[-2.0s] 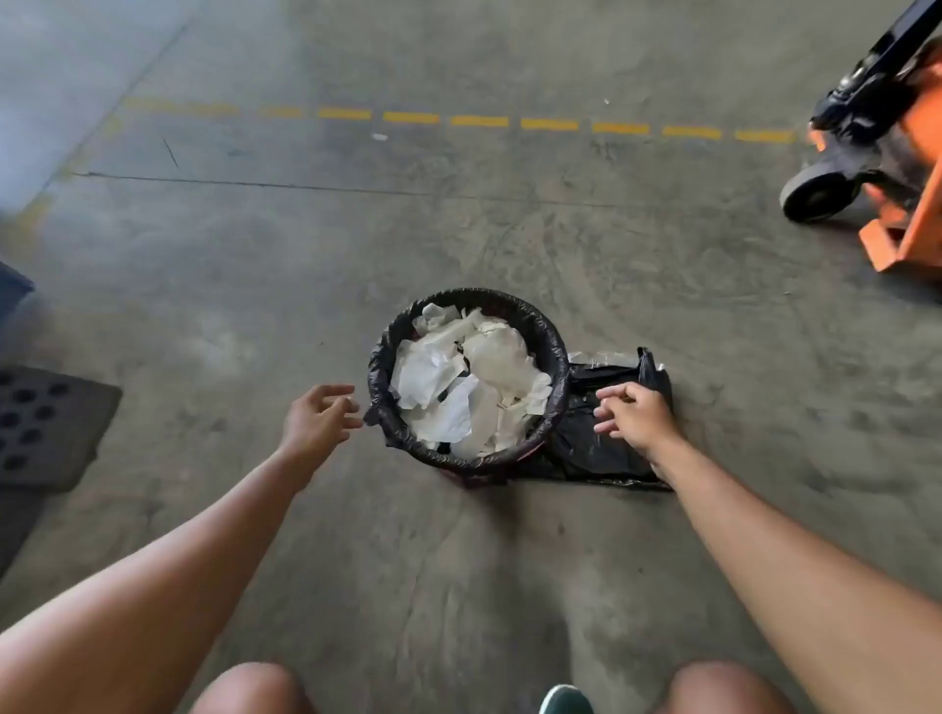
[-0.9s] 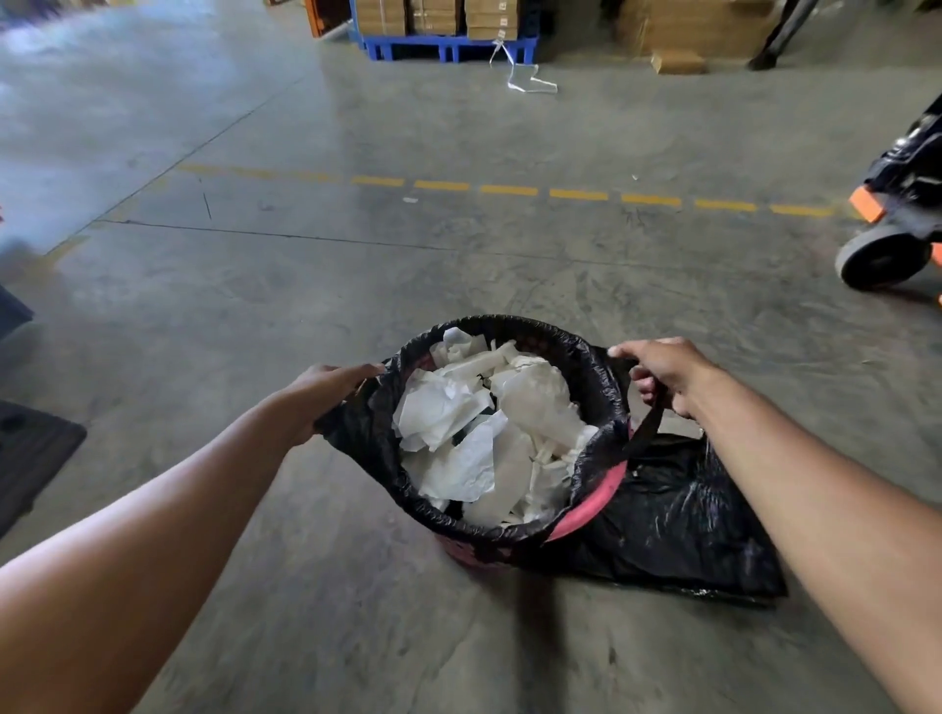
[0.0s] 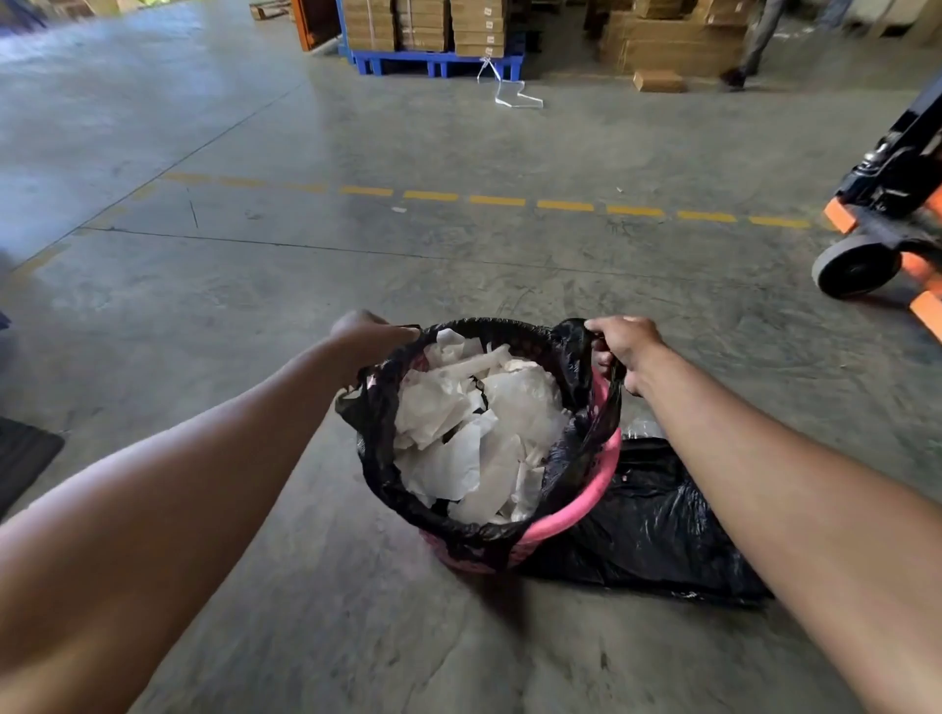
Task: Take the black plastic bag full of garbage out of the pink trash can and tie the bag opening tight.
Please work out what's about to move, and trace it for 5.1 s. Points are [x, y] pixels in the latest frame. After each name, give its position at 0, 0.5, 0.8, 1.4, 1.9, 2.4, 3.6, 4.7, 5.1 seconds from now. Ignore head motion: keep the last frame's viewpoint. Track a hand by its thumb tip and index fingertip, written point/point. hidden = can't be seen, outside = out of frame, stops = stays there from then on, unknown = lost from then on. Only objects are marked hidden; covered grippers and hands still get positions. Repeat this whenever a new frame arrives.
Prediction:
black plastic bag full of paper garbage: [480, 430] [481, 421] [479, 433] [483, 424] [481, 422] [500, 456] [495, 456] [487, 443] [487, 449]
left hand: [421, 335]/[396, 353] [389, 280]/[393, 287] [349, 364]/[339, 364] [268, 350]/[266, 360] [350, 269]/[361, 274] [542, 384]/[555, 381] [523, 398]/[515, 393] [420, 438]/[407, 452] [455, 358]/[455, 389]
right hand: [581, 328]/[594, 331] [571, 304]/[575, 306] [614, 360]/[628, 364] [693, 348]/[688, 356] [640, 297]/[639, 313] [518, 346]/[530, 346] [561, 362]/[517, 314] [572, 421]/[561, 407] [561, 404]/[571, 409]

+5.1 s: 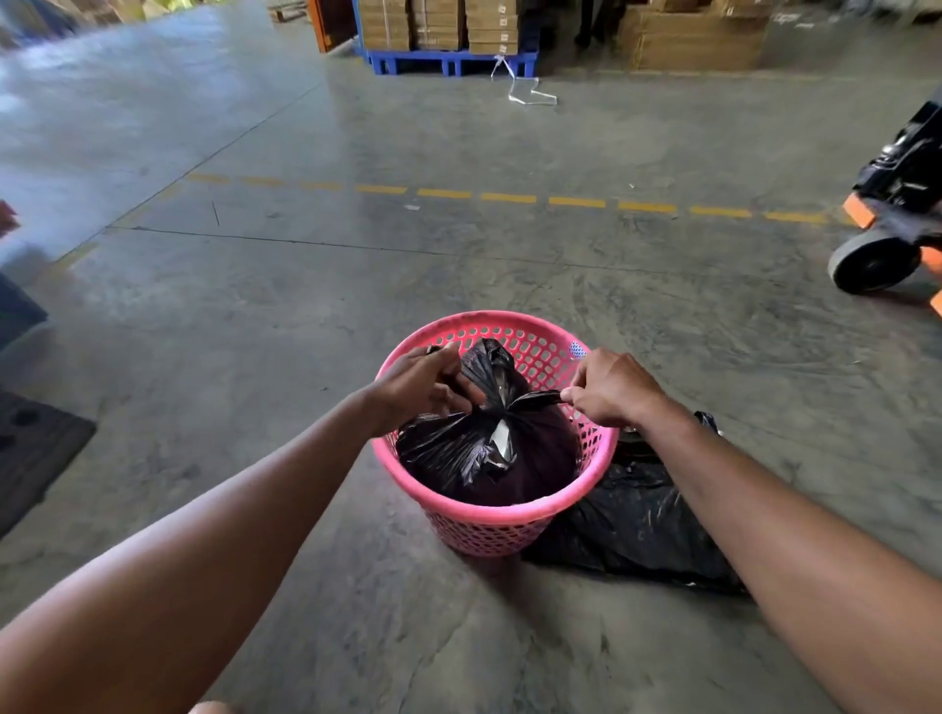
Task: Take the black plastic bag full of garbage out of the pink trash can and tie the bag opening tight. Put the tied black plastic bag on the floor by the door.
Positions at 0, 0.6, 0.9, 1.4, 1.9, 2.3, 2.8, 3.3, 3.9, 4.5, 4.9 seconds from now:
black plastic bag full of paper garbage: [490, 434] [496, 440] [497, 443] [499, 439] [482, 445] [490, 446] [495, 436] [499, 435] [507, 434] [500, 349] [363, 242]
pink perforated trash can: [495, 434] [495, 434] [495, 434] [495, 434] [495, 434] [495, 434] [495, 434] [495, 434] [490, 432] [486, 463] [484, 433]
left hand: [460, 347]/[460, 375] [505, 350]/[512, 367] [532, 373]/[530, 373] [503, 360]/[520, 372] [532, 383]/[522, 382] [494, 382]/[513, 373] [493, 392]/[498, 382] [497, 407]/[497, 373] [508, 396]/[520, 384] [483, 248]/[486, 227] [357, 112]/[369, 78]
right hand: [562, 392]/[572, 397] [535, 373]/[542, 373] [527, 345]/[521, 336] [565, 375]/[561, 365] [511, 433]/[513, 421] [508, 422]/[516, 386] [549, 396]/[541, 391] [586, 392]/[602, 369] [606, 413]/[613, 406] [610, 386]/[627, 382] [462, 303]/[516, 227]

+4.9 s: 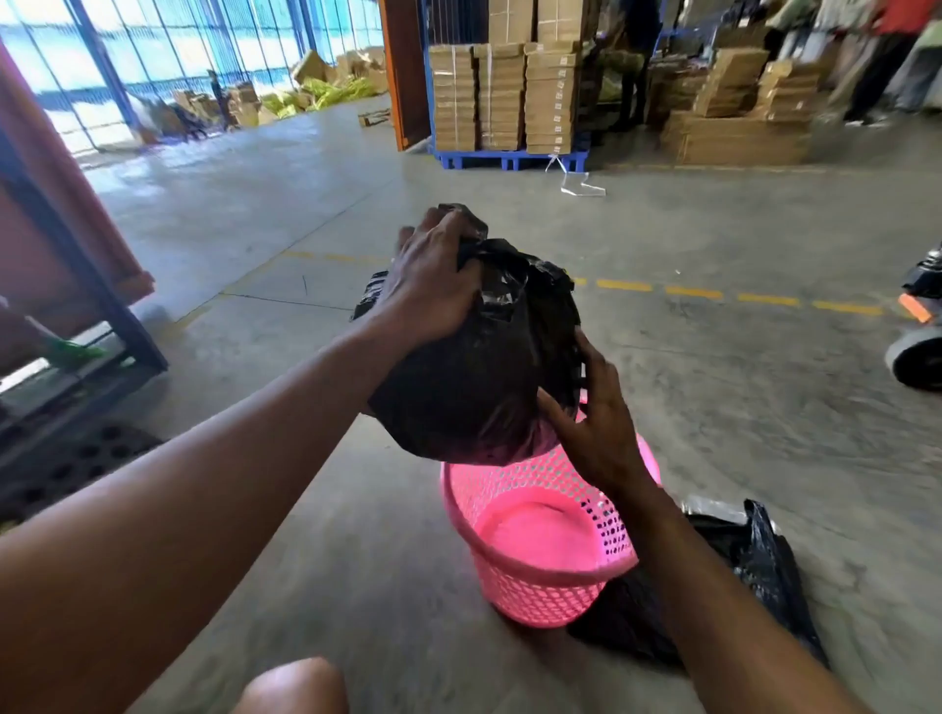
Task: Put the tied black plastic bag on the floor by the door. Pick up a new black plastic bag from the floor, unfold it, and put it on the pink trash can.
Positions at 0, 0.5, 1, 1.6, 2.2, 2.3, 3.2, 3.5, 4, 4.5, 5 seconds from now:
black plastic bag full of paper garbage: [474, 353] [92, 483] outside outside outside outside hidden hidden hidden hidden hidden
pink perforated trash can: [545, 515] [545, 515] [545, 515] [545, 515] [545, 515] [545, 515] [539, 496] [552, 497] [560, 486] [567, 489] [554, 549]
empty black plastic bag: [706, 586] [706, 586] [706, 586] [706, 586] [706, 586] [706, 586] [706, 586] [746, 596] [778, 583] [826, 483] [675, 404]
left hand: [470, 261]/[478, 236] [126, 418]/[121, 407] [21, 575]/[3, 576] outside [113, 468]/[105, 458] [216, 439]/[214, 428] [645, 575]/[610, 562] [645, 572]/[612, 562] [637, 545]/[605, 545] [628, 493]/[611, 471] [596, 361]/[592, 353]
right hand: [533, 392]/[576, 334] [196, 435]/[215, 426] [51, 583]/[113, 544] outside/[34, 555] [169, 457]/[177, 457] [249, 421]/[256, 420] [745, 670]/[738, 677] [732, 637]/[736, 661] [723, 578]/[731, 600] [757, 420]/[739, 420] [723, 421]/[696, 419]

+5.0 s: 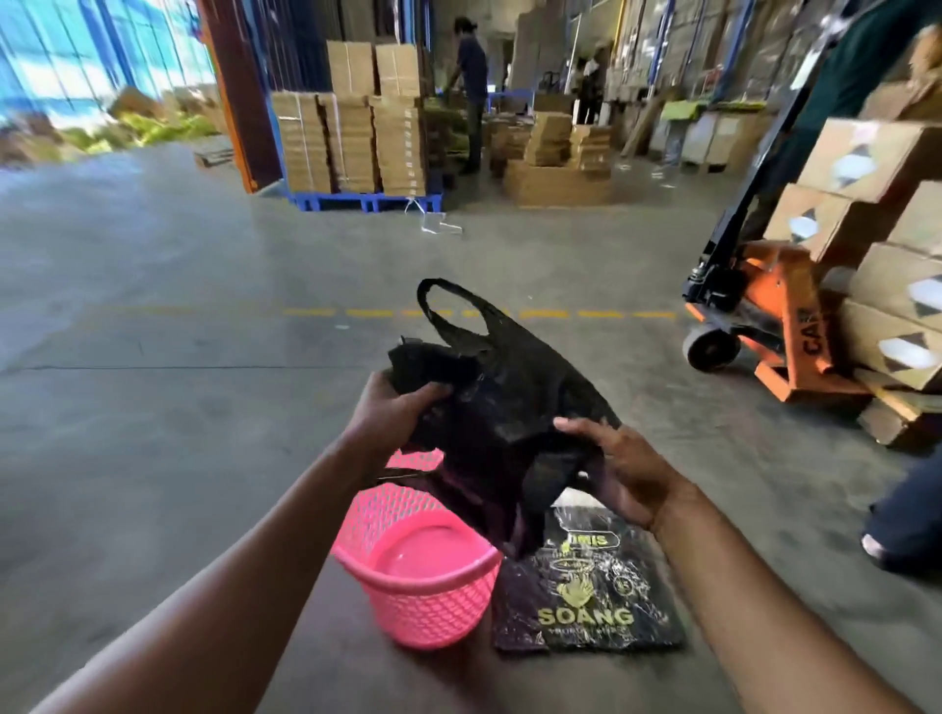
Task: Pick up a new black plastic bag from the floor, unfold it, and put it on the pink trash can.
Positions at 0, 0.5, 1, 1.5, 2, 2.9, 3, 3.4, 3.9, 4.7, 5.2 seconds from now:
empty black plastic bag: [500, 420] [402, 473] [428, 486] [440, 527] [426, 511] [410, 531] [405, 533] [384, 552] [400, 526] [447, 501] [441, 508]
left hand: [451, 391]/[447, 383] [406, 399]/[402, 395] [381, 454]/[377, 449] [424, 538]/[413, 549] [419, 512]/[382, 517] [359, 513]/[313, 539] [355, 496]/[306, 555] [299, 613]/[271, 609] [311, 596]/[312, 483] [389, 534]/[395, 478] [326, 547]/[352, 456]
right hand: [553, 426]/[539, 427] [490, 386]/[495, 383] [544, 461]/[532, 457] [502, 507]/[489, 516] [484, 483]/[475, 472] [514, 510]/[538, 502] [515, 434]/[561, 408] [481, 503]/[479, 487] [521, 540]/[545, 474] [488, 490]/[516, 452] [551, 526]/[550, 479]

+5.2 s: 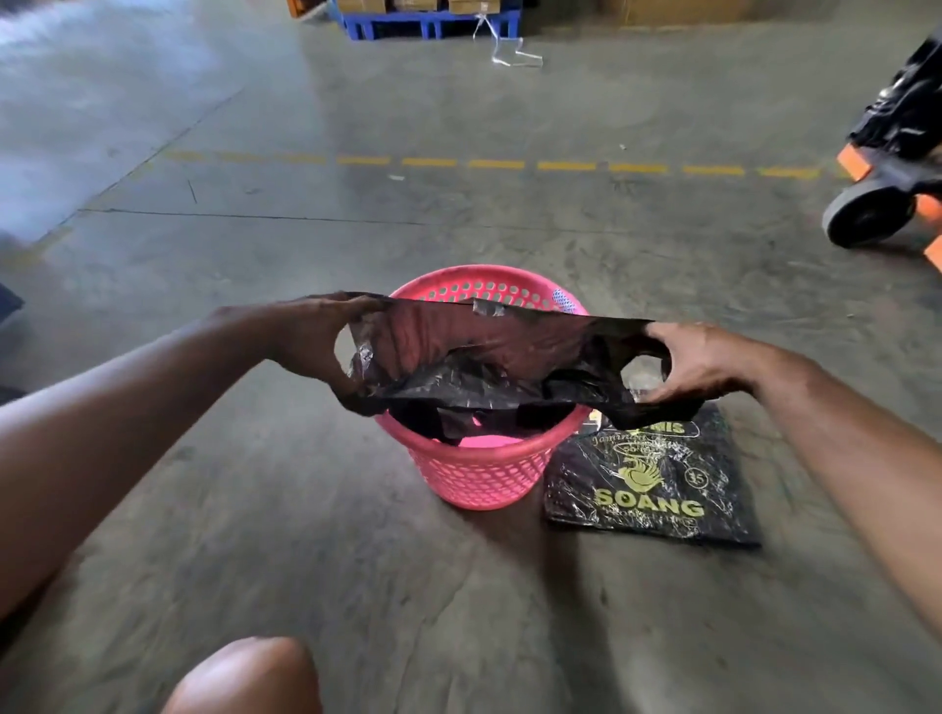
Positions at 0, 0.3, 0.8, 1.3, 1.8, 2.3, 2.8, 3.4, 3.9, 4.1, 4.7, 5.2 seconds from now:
pink perforated trash can: [484, 392] [484, 392] [484, 392] [479, 389] [480, 400] [481, 421] [480, 423] [485, 424] [489, 423] [489, 424] [485, 432] [478, 430]
empty black plastic bag: [497, 368] [488, 404] [485, 375] [477, 384] [478, 392] [479, 415] [478, 418] [482, 421] [486, 419] [487, 419] [482, 427] [475, 419]
left hand: [360, 399]/[392, 302] [368, 464]/[378, 347] [363, 361]/[374, 317] [393, 331]/[393, 296] [381, 290]/[376, 302] [383, 296]/[374, 321] [386, 325]/[391, 339] [395, 311]/[388, 327] [396, 310]/[383, 320] [396, 318]/[384, 327] [377, 360]/[377, 362] [376, 429]/[373, 400]
right hand: [635, 405]/[638, 350] [616, 456]/[629, 386] [616, 341]/[609, 345] [572, 313]/[579, 308] [552, 297]/[565, 308] [543, 299]/[564, 316] [545, 292]/[547, 314] [567, 314]/[569, 318] [553, 306]/[556, 308] [557, 313]/[552, 308] [552, 342]/[547, 348] [574, 440]/[588, 443]

